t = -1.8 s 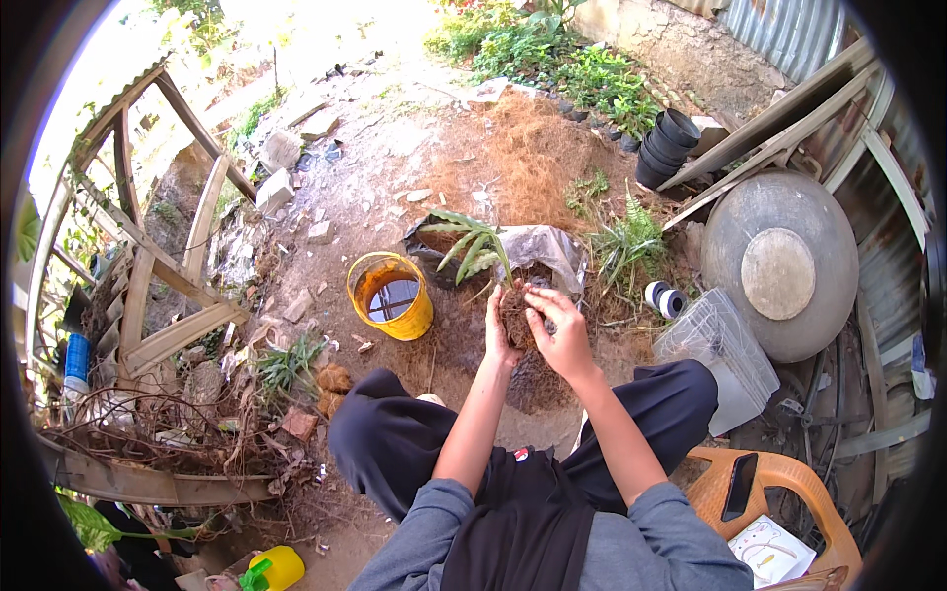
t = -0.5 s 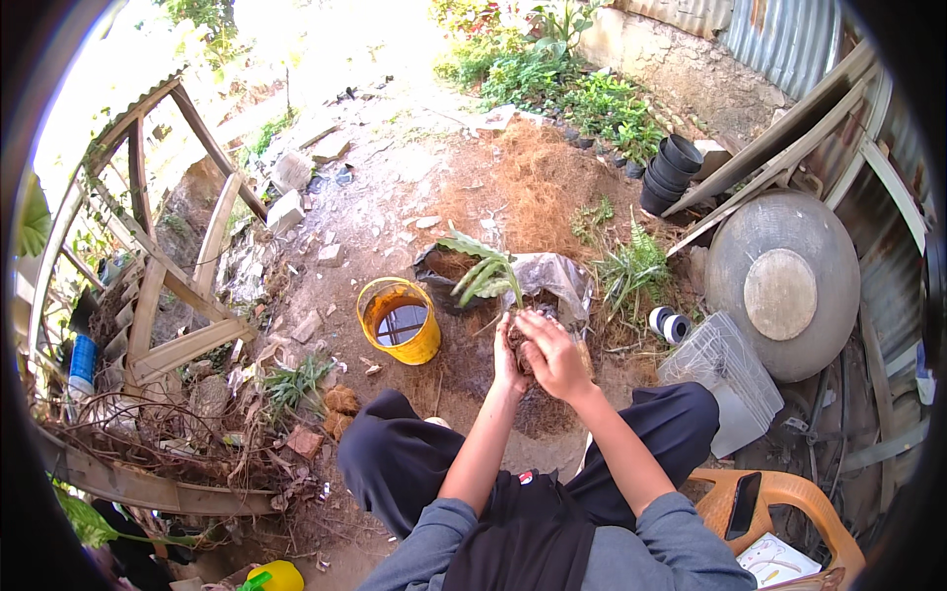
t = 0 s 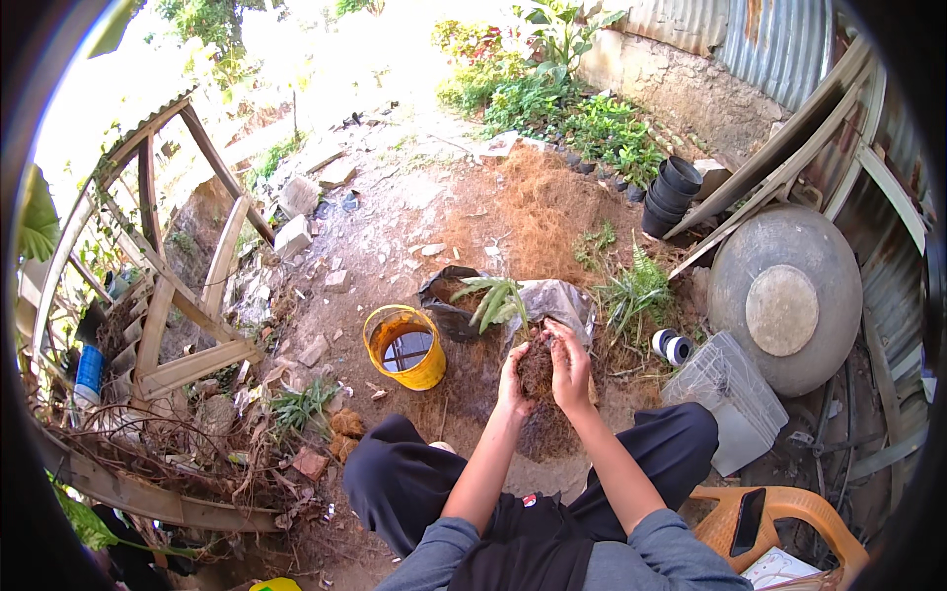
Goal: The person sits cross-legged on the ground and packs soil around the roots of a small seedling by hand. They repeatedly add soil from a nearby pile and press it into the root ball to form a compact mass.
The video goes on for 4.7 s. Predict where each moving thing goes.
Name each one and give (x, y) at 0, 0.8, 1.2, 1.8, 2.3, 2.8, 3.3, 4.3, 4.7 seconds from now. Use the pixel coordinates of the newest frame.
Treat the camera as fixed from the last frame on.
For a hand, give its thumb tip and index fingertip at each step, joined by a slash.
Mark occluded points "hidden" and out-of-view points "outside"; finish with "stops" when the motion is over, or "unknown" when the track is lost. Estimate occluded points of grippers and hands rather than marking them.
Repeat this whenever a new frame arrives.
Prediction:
right hand: (550, 344)/(542, 329) (524, 366)/(521, 348) (554, 349)/(549, 337) (545, 354)/(542, 337) (554, 343)/(548, 325) (548, 354)/(546, 336) (533, 361)/(535, 336) (541, 366)/(536, 346) (553, 353)/(560, 337)

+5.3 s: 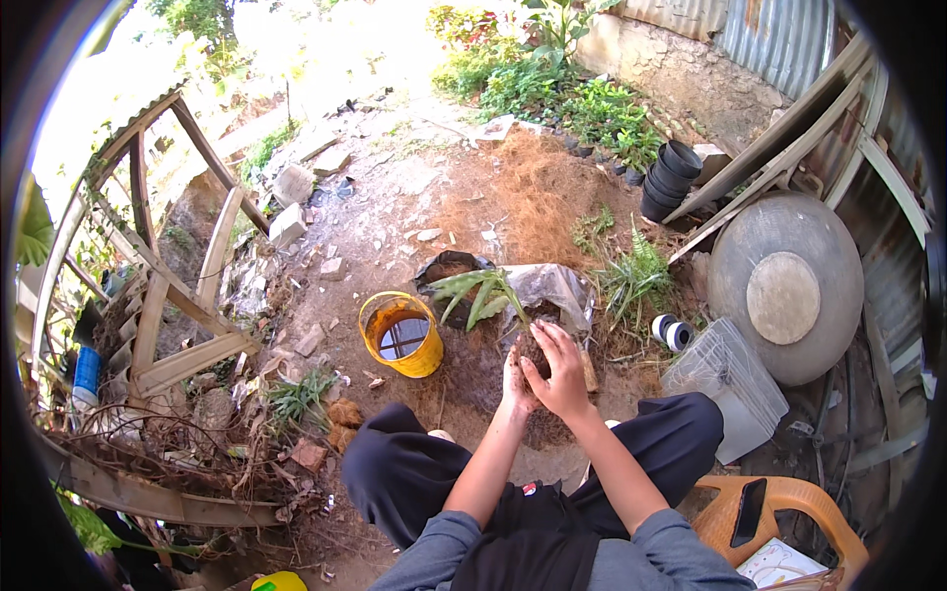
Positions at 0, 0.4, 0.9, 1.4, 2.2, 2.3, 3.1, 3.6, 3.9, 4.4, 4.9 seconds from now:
right hand: (527, 360)/(535, 330) (524, 360)/(522, 336) (546, 351)/(544, 330) (523, 353)/(521, 334) (525, 361)/(535, 330) (525, 361)/(534, 330) (540, 359)/(546, 323) (531, 368)/(557, 332) (537, 371)/(559, 335) (522, 359)/(519, 333) (569, 343)/(557, 332)

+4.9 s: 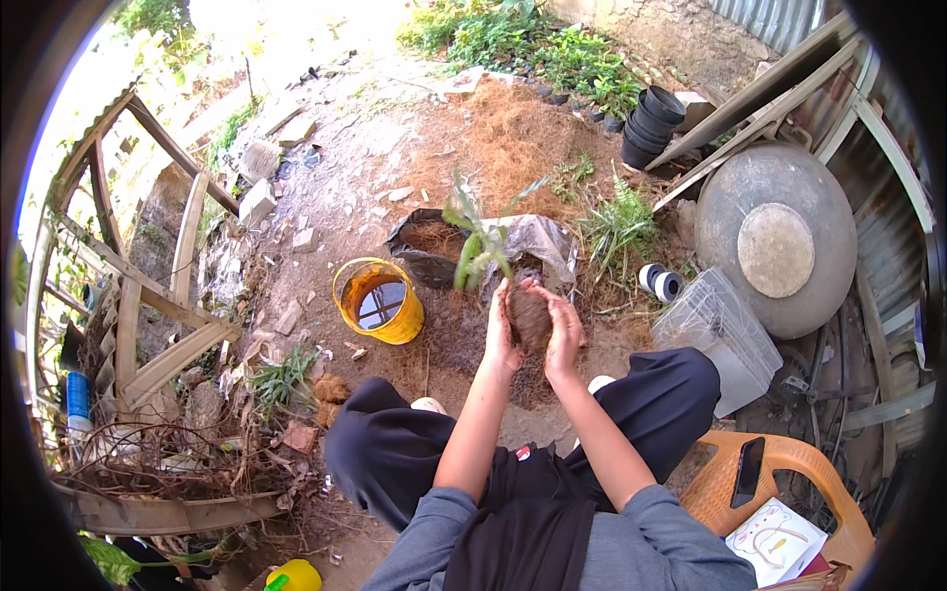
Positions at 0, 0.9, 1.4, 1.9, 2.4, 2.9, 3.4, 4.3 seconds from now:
leafy seedling with soil root ball: (527, 312) (530, 310) (515, 309) (534, 312) (532, 313) (508, 313) (527, 308) (502, 310)
left hand: (501, 283)/(528, 278) (505, 282)/(531, 273) (504, 288)/(527, 269) (497, 289)/(519, 272) (509, 288)/(529, 272) (494, 297)/(512, 284) (500, 288)/(523, 282) (480, 290)/(500, 276)
right hand: (554, 300)/(540, 288) (534, 307)/(537, 284) (511, 324)/(508, 295) (559, 293)/(547, 284) (551, 300)/(542, 289) (508, 321)/(504, 296) (540, 291)/(534, 278) (506, 339)/(510, 287)

